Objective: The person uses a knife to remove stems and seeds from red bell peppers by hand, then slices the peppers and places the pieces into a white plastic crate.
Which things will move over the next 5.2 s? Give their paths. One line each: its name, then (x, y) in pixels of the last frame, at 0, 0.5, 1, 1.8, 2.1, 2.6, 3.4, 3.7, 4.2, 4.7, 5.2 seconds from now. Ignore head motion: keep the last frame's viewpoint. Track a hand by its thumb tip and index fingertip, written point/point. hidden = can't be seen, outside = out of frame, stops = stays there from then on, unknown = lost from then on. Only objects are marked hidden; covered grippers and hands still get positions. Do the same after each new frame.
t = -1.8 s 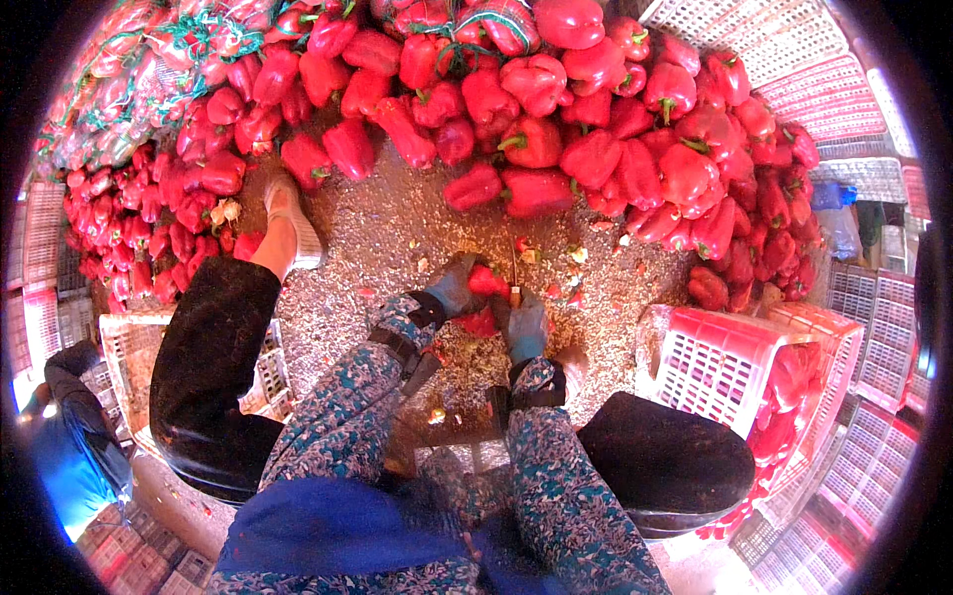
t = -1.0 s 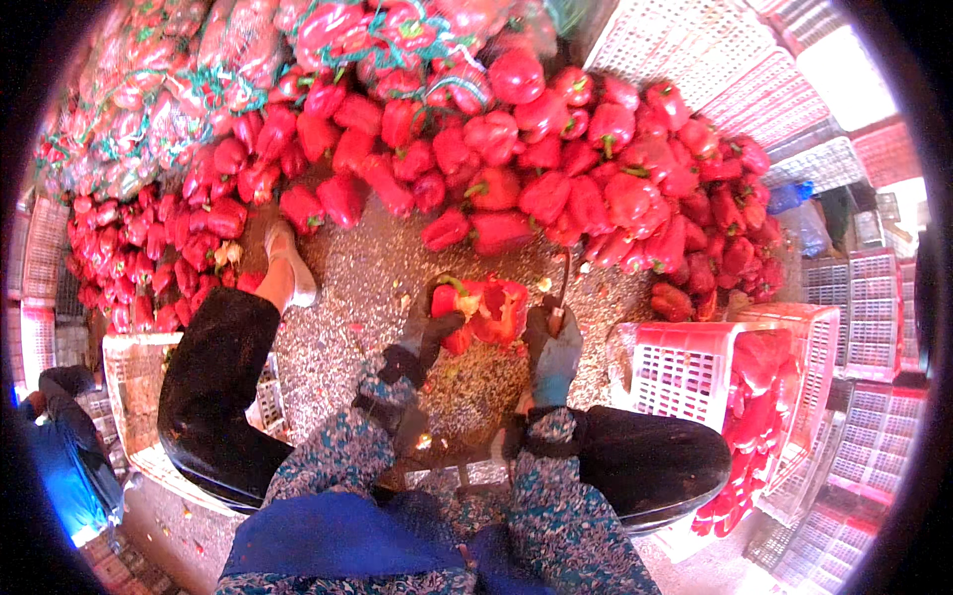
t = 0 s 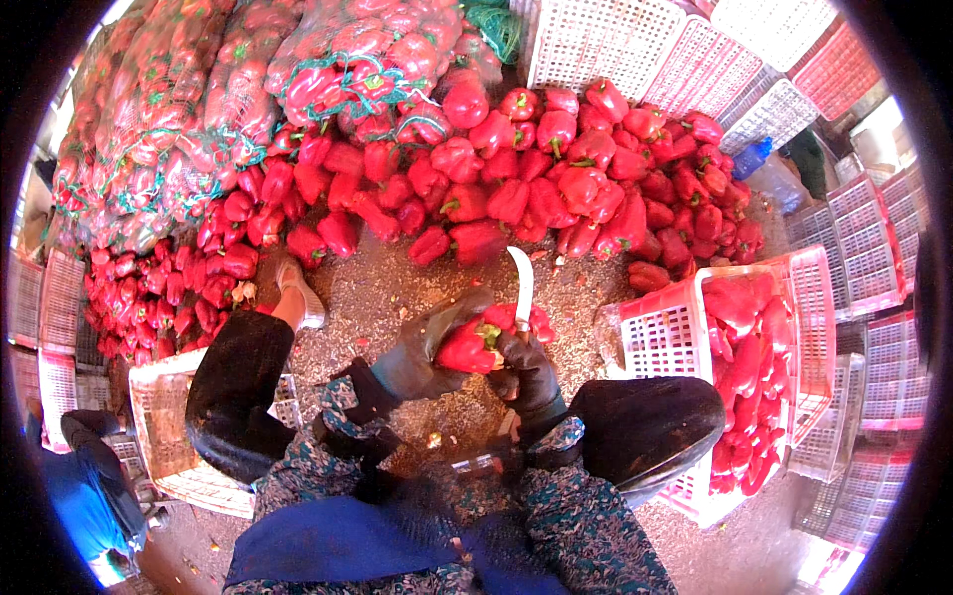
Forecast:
curved knife: (524, 289) (500, 301) (525, 293) (492, 297) (487, 301) (465, 313) (512, 297) (462, 321) (527, 309) (486, 312) (530, 296)
red bell pepper: (485, 339) (464, 331) (480, 345) (461, 341) (462, 331) (436, 323) (431, 323) (444, 330) (429, 316) (422, 346) (428, 335)
left hand: (477, 370)/(486, 302) (461, 354)/(461, 300) (475, 374)/(469, 302) (440, 366)/(465, 318) (456, 350)/(440, 296) (429, 329)/(412, 291) (398, 322)/(411, 298) (417, 333)/(417, 300) (398, 321)/(414, 297) (402, 340)/(403, 302) (391, 319)/(397, 288)
right hand: (504, 342)/(498, 320) (484, 332)/(477, 327) (501, 348)/(490, 332) (485, 333)/(472, 332) (457, 355)/(464, 349) (446, 358)/(464, 327) (484, 332)/(508, 308) (463, 352)/(478, 330) (489, 343)/(492, 343) (475, 360)/(485, 334) (486, 338)/(502, 319)

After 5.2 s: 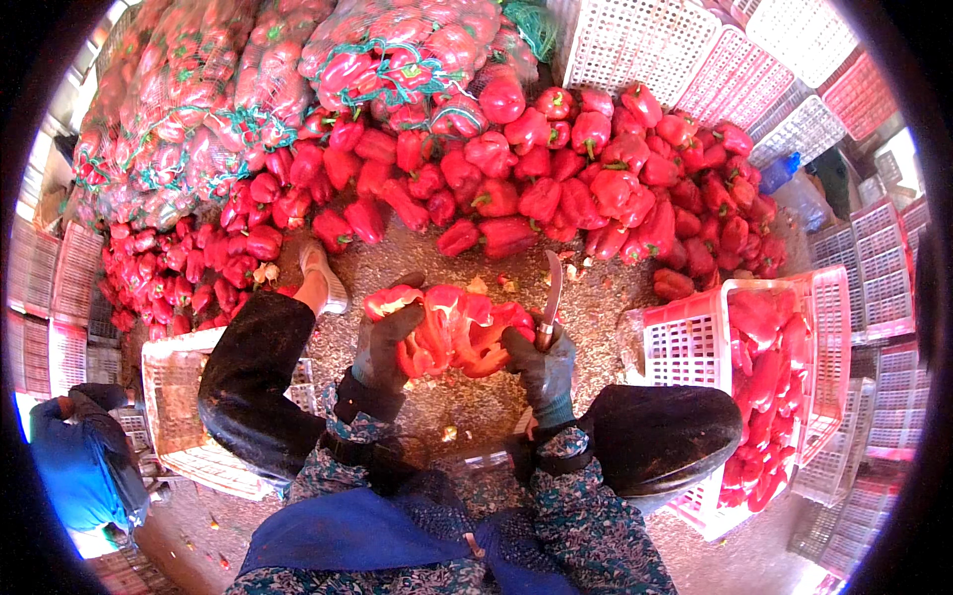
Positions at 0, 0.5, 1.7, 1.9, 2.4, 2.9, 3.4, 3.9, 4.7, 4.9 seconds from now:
curved knife: (552, 295) (558, 307) hidden hidden (737, 457) (738, 468) (734, 452) (725, 426) (684, 330) (659, 304)
red bell pepper: (450, 329) (507, 331) (510, 173) (537, 136) (810, 306) (761, 399) (781, 385) (781, 385) hidden hidden
left hand: (415, 310)/(421, 281) (504, 347)/(499, 296) (510, 197)/(507, 150) (527, 168)/(524, 124) (817, 320)/(831, 307) (760, 430)/(775, 412) (727, 367)/(756, 369) (730, 368)/(758, 358) (453, 340)/(450, 330) (404, 262)/(392, 248)
right hand: (507, 334)/(523, 316) (532, 342)/(556, 317) (758, 461)/(752, 459) (747, 502)/(754, 505) (721, 470)/(725, 477) (725, 467)/(734, 471) (720, 463)/(728, 467) (713, 472)/(725, 471) (639, 338)/(642, 312) (612, 330)/(612, 310)

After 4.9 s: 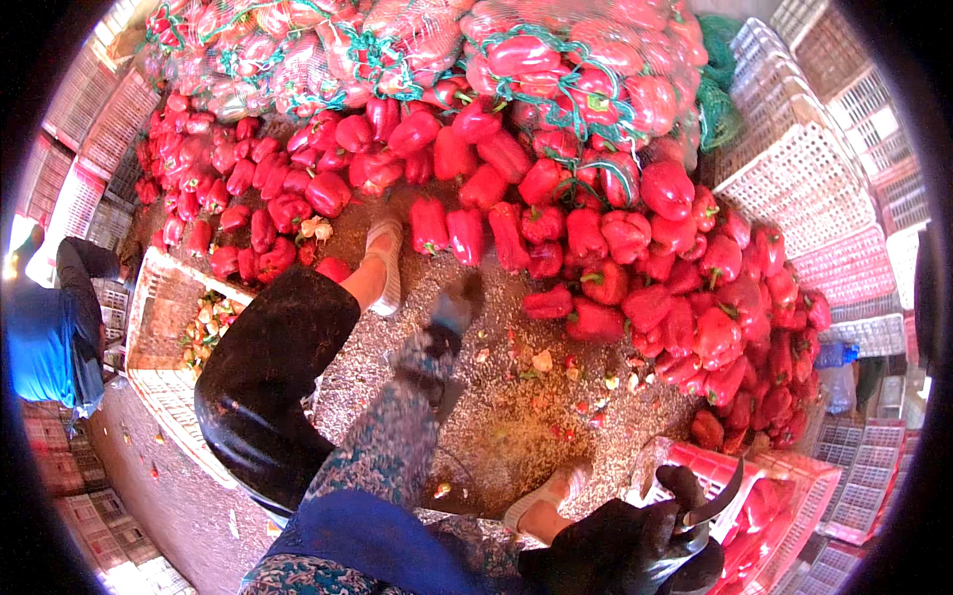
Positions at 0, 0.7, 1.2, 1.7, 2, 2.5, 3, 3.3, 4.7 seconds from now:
curved knife: (719, 498) (674, 466) (592, 407) (537, 367) (526, 358) (514, 438) (567, 380) (548, 353) (613, 395)
red bell pepper: (429, 225) (465, 269) (502, 364) (515, 369) (503, 367) (514, 367) (519, 369) (515, 372) (562, 430)
left hand: (472, 287)/(466, 265) (452, 276)/(447, 245) (491, 355)/(493, 330) (523, 363)/(503, 352) (506, 361)/(486, 345) (515, 361)/(500, 344) (530, 361)/(505, 335) (524, 367)/(497, 336) (556, 441)/(568, 377)
right hand: (673, 504)/(678, 478) (656, 489)/(641, 468) (568, 431)/(561, 431) (533, 389)/(541, 397) (516, 373)/(530, 385) (508, 439)/(509, 448) (548, 393)/(559, 390) (524, 374)/(551, 364) (581, 419)/(575, 421)

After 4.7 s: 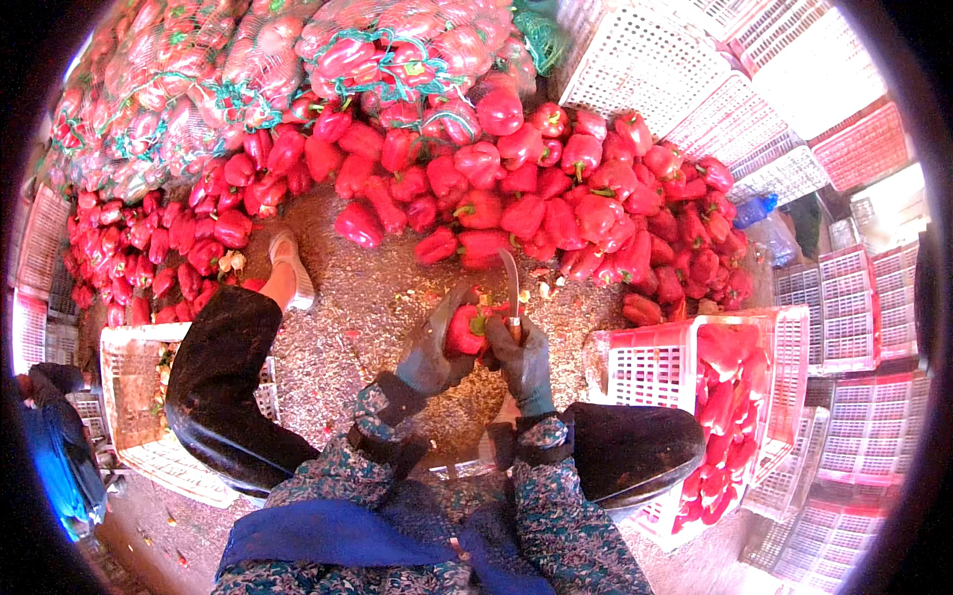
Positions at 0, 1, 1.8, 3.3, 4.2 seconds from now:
curved knife: (514, 290) (529, 306) (503, 299) (524, 316) (568, 315)
red bell pepper: (469, 329) (496, 354) (468, 360) (466, 342) (437, 325)
pepper stem with core: hidden hidden hidden (492, 336) (532, 332)
left hand: (479, 349)/(463, 286) (500, 383)/(490, 317) (478, 387)/(477, 321) (465, 345)/(452, 314) (417, 330)/(424, 297)
right hand: (491, 320)/(490, 326) (503, 337)/(502, 343) (498, 347)/(497, 355) (489, 354)/(499, 340) (536, 341)/(543, 333)

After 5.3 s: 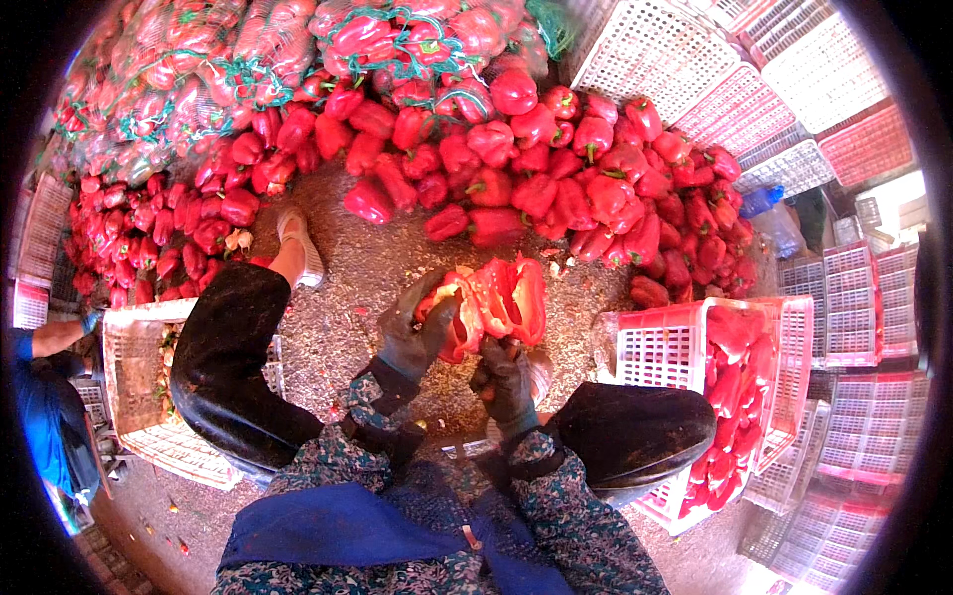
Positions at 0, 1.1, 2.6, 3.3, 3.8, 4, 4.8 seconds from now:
curved knife: (493, 327) hidden (714, 386) hidden hidden hidden (685, 309)
red bell pepper: (484, 305) (512, 308) (691, 359) (755, 340) (725, 346) (737, 349) hidden
left hand: (444, 301)/(434, 275) (456, 292)/(463, 278) (674, 346)/(690, 300) (736, 306)/(772, 318) (719, 351)/(737, 340) (734, 325)/(751, 322) (410, 293)/(409, 289)
right hand: (487, 343)/(489, 338) (499, 340)/(495, 335) (693, 397)/(683, 386) (740, 449)/(747, 453) (729, 445)/(739, 446) (731, 446)/(739, 447) (659, 350)/(655, 318)

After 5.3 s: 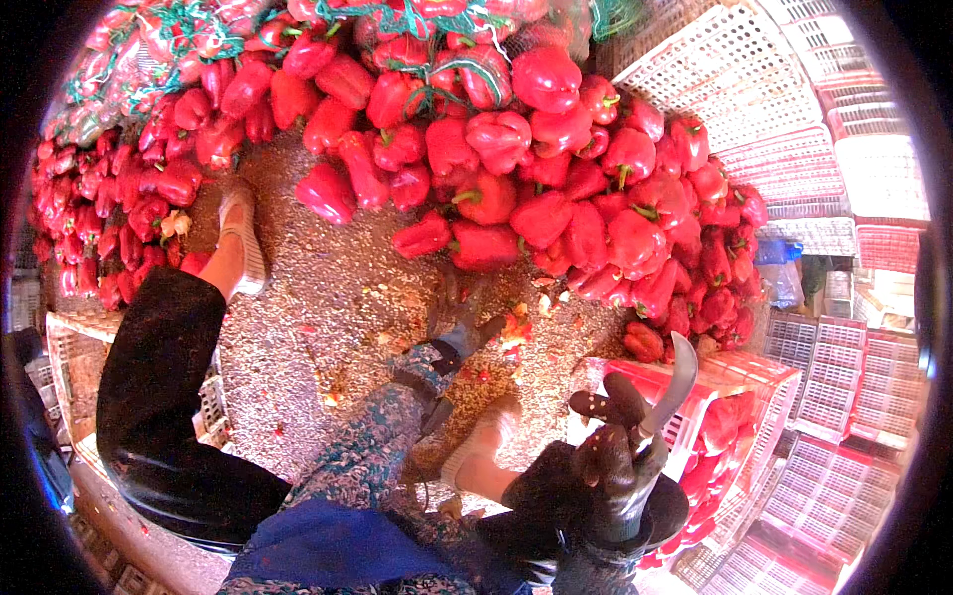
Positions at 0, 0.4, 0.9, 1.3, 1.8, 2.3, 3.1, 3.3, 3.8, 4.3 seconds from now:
curved knife: (672, 390) (668, 413) (655, 411) (650, 420) (625, 398) (572, 364) (419, 290) (418, 287) (465, 355) (428, 261)
red bell pepper: (326, 193) (326, 193) (326, 193) (326, 193) (326, 193) (353, 193) (389, 293) (390, 290) (418, 292) (407, 277)
pepper stem with core: (517, 327) (524, 337) (494, 311) (258, 149) hidden hidden hidden hidden hidden hidden
left hand: (501, 326)/(481, 275) (530, 349)/(543, 306) (495, 313)/(500, 290) (286, 174)/(283, 138) (166, 201)/(154, 178) (372, 194)/(350, 163) (398, 288)/(371, 261) (394, 285)/(364, 260) (420, 278)/(390, 259) (409, 280)/(385, 252)
right hand: (615, 427)/(628, 381) (619, 441)/(628, 404) (613, 448)/(623, 410) (607, 462)/(613, 425) (580, 446)/(585, 404) (550, 402)/(547, 375) (418, 326)/(430, 319) (421, 317)/(433, 310) (470, 375)/(464, 372) (413, 283)/(426, 280)

